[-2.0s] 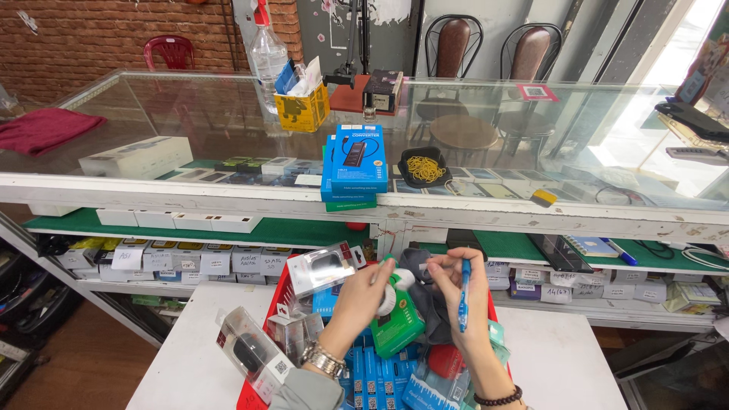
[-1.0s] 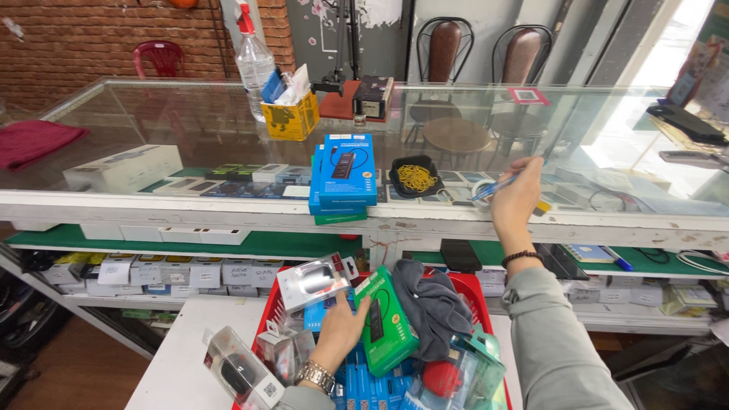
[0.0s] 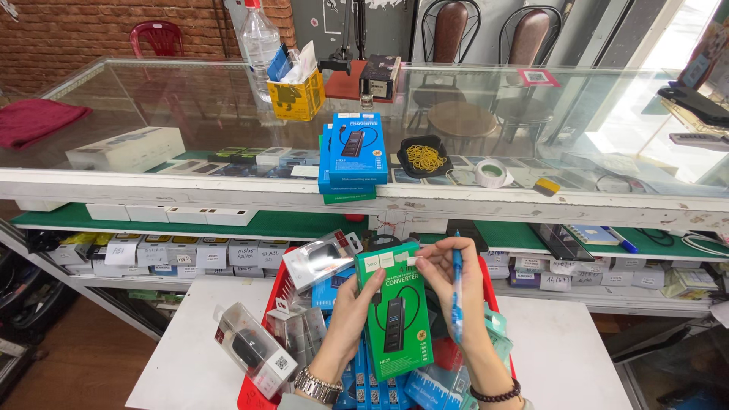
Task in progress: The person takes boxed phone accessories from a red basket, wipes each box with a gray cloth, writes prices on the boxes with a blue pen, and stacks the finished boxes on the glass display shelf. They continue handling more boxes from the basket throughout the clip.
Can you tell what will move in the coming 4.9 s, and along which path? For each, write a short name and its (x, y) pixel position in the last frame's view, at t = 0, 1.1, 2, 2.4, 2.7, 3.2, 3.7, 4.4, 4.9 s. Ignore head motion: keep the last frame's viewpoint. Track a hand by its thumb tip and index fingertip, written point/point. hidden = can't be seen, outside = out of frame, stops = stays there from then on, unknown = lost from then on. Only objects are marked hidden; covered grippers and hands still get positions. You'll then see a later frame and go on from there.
blue pen: (457, 292) (436, 278) (474, 293) (470, 293) (470, 294) (468, 290) (475, 296) (419, 179) (382, 163)
green converter box: (394, 310) (408, 311) (409, 313) (408, 312) (409, 313) (410, 314) (389, 300) (351, 126) (338, 122)
blue converter box: (358, 147) (358, 147) (358, 147) (358, 147) (358, 147) (358, 147) (358, 147) (358, 147) (339, 161)
left hand: (379, 273)/(392, 269) (386, 278)/(395, 272) (392, 272)/(400, 263) (394, 273)/(399, 264) (393, 273)/(400, 265) (395, 275)/(402, 270) (361, 253)/(366, 245) (346, 150)/(327, 136) (327, 136)/(320, 129)
right hand: (421, 263)/(436, 248) (403, 254)/(420, 224) (424, 262)/(431, 260) (418, 263)/(426, 261) (418, 263)/(426, 262) (422, 261)/(430, 262) (440, 256)/(437, 237) (394, 156)/(402, 134) (353, 140)/(368, 125)

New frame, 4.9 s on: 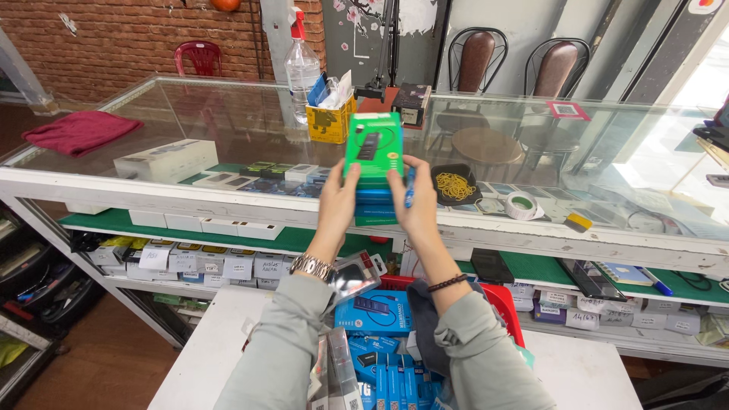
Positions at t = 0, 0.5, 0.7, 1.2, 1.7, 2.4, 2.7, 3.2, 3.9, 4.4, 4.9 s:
blue pen: (410, 188) (418, 203) (433, 205) (480, 267) (487, 290) (464, 309) (462, 303) (406, 310) (453, 289) (446, 290) (461, 290)
green converter box: (374, 148) (335, 172) stops
blue converter box: (372, 311) (372, 311) (372, 311) (372, 311) (388, 323) (398, 324) (425, 313) (416, 338) (443, 348) (484, 360) (487, 357)
blue converter box: (376, 188) (384, 177) stops
gray cloth: (427, 325) (427, 325) (427, 325) (427, 325) (427, 325) (452, 302) (447, 293) (416, 290) (381, 289) stops
left hand: (359, 160)/(352, 152) (326, 176)/(307, 166) (313, 172)/(282, 160) (400, 318)/(381, 326) (397, 337)/(396, 273) (392, 341)/(388, 278) (405, 317)/(369, 250) (385, 277)/(399, 274) (393, 286)/(397, 274) (412, 297)/(412, 281) (416, 290)/(416, 277)
right hand: (384, 165)/(399, 150) (396, 180)/(405, 171) (412, 181)/(417, 166) (468, 253)/(440, 264) (465, 273)/(445, 274) (467, 309)/(462, 293) (462, 295)/(460, 282) (397, 305)/(400, 284) (430, 271)/(445, 266) (434, 270)/(446, 269) (440, 269)/(457, 271)

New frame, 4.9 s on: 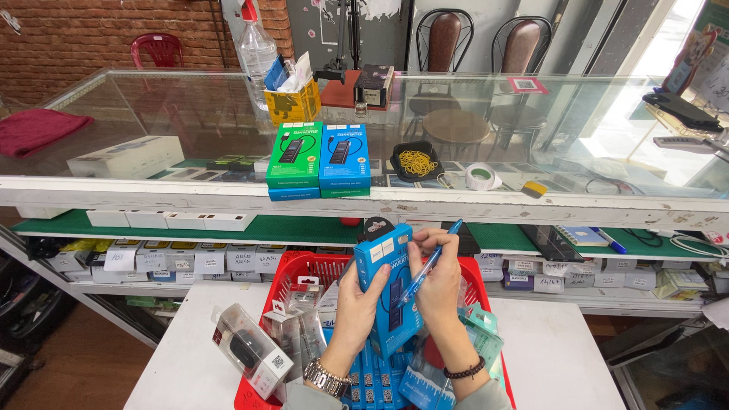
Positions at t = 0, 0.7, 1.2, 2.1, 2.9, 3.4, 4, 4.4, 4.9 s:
blue pen: (429, 264) (431, 263) (427, 260) (424, 258) (444, 276) (491, 180) (431, 262) (446, 289) (459, 292)
roll of white price labels: (481, 177) (481, 177) (481, 177) (481, 177) (481, 177) (483, 176) (412, 255) (380, 291) (375, 309)
blue converter box: (390, 289) (392, 282) (392, 287) (393, 265) (375, 285) (394, 308) (384, 316) (346, 325) (336, 331)
left hand: (386, 268)/(387, 255) (394, 267)/(390, 251) (395, 271)/(392, 254) (403, 271)/(392, 243) (368, 254)/(368, 247) (386, 270)/(391, 270) (363, 273)/(381, 269) (330, 276)/(357, 274) (330, 286)/(354, 285)
right hand: (409, 246)/(425, 246) (412, 244)/(427, 245) (410, 245)/(423, 243) (414, 243)/(428, 236) (429, 253)/(446, 245) (481, 162)/(505, 154) (412, 261)/(421, 243) (408, 282)/(405, 271) (413, 293)/(408, 282)

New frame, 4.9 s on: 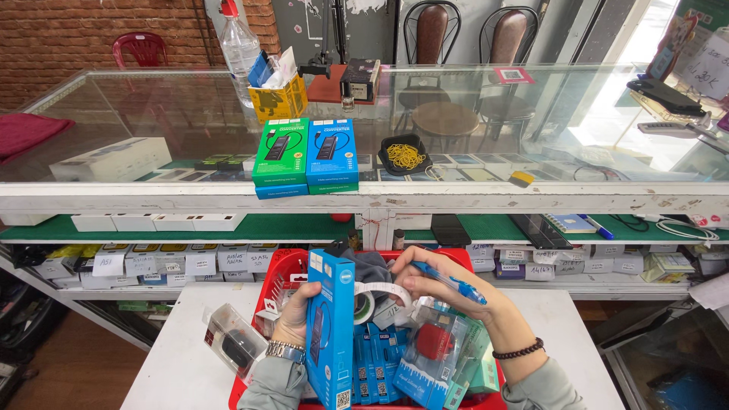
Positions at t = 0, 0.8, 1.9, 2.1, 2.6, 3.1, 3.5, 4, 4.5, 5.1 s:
blue pen: (450, 282) (448, 290) (419, 278) (417, 277) (415, 273) (406, 269) (401, 266) (424, 255) (439, 270) (484, 164)
roll of white price labels: (367, 303) (390, 282) hidden hidden hidden hidden hidden hidden hidden (471, 165)
blue converter box: (330, 327) (352, 320) (390, 292) (390, 293) (388, 291) (386, 285) (384, 275) (396, 289) (392, 280) (386, 307)
left hand: (323, 282)/(347, 280) (345, 276)/(358, 278) (387, 268)/(387, 267) (387, 268)/(388, 268) (386, 267)/(387, 266) (385, 264)/(389, 264) (386, 264)/(384, 262) (382, 265)/(385, 258) (364, 243)/(382, 244) (373, 263)/(380, 264)
right hand: (405, 285)/(399, 275) (412, 274)/(411, 270) (400, 243)/(421, 235) (398, 243)/(419, 236) (394, 242)/(416, 233) (392, 239)/(413, 232) (385, 239)/(409, 225) (387, 236)/(384, 220) (404, 263)/(396, 244) (468, 141)/(499, 132)

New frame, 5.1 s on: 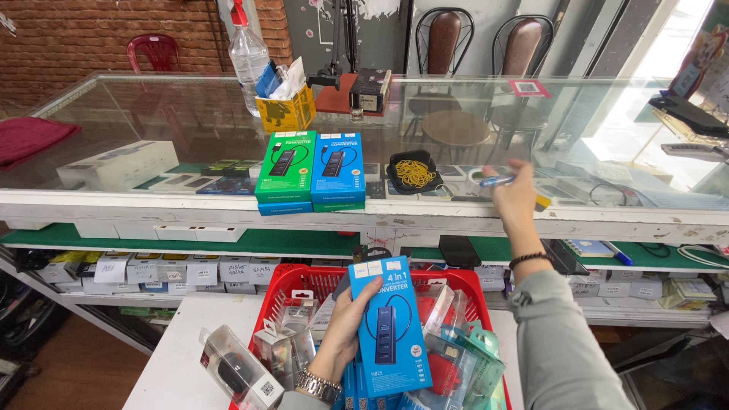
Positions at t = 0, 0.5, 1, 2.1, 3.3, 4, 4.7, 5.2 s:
blue pen: (497, 181) (428, 287) (471, 302) (453, 308) (485, 315) (413, 172) (454, 225) (469, 201)
blue converter box: (390, 327) (399, 335) (394, 333) (396, 341) (395, 337) (349, 156) (341, 151) (341, 151)
gray cloth: (343, 288) (343, 288) (343, 288) (343, 288) (343, 288) (343, 288) (369, 305) (370, 305)
left hand: (378, 280)/(385, 281) (389, 290)/(391, 286) (364, 280)/(372, 274) (376, 289)/(384, 282) (365, 281)/(374, 277) (313, 267)/(330, 263) (371, 278)/(381, 280) (357, 280)/(367, 280)
right hand: (481, 157)/(513, 149) (401, 270)/(406, 246) (454, 261)/(439, 253) (403, 285)/(406, 280) (450, 271)/(445, 255) (376, 160)/(378, 151) (443, 215)/(435, 217) (462, 206)/(456, 202)

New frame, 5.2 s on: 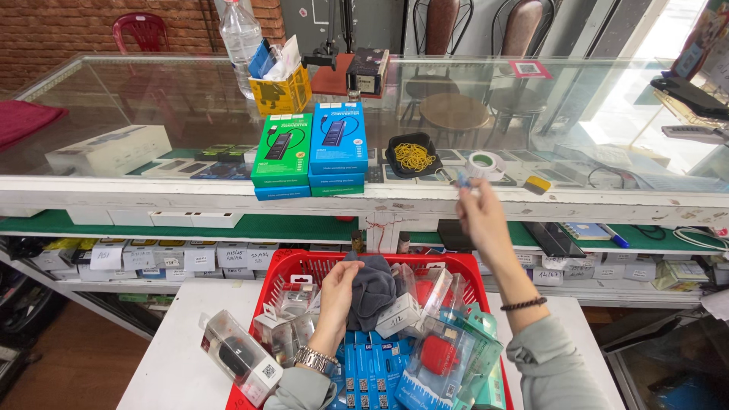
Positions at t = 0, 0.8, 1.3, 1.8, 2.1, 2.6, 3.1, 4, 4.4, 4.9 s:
blue pen: (468, 186) (466, 163) stops
gray cloth: (371, 289) (364, 284) (500, 222) (497, 247) (395, 287) (395, 249) (354, 271) (420, 245) (418, 248) (389, 263)
clear box with black earbud case: (399, 303) (399, 303) (399, 303) (413, 297) (381, 257) (364, 283) (360, 315) (371, 306) (366, 301) (363, 299)
left hand: (356, 265)/(365, 265) (342, 257)/(341, 253) (322, 248)/(320, 238) (421, 285)/(397, 252) (344, 259)/(374, 250) (390, 315)/(372, 263) (341, 264)/(356, 252) (373, 289)/(374, 265) (373, 288)/(368, 254) (348, 262)/(356, 259)
right hand: (461, 190)/(455, 186) (419, 223)/(425, 193) (507, 197)/(498, 198) (523, 229)/(512, 219) (373, 287)/(377, 258) (397, 258)/(405, 237) (378, 280)/(393, 247) (425, 248)/(415, 240) (423, 246)/(415, 236) (387, 260)/(371, 257)

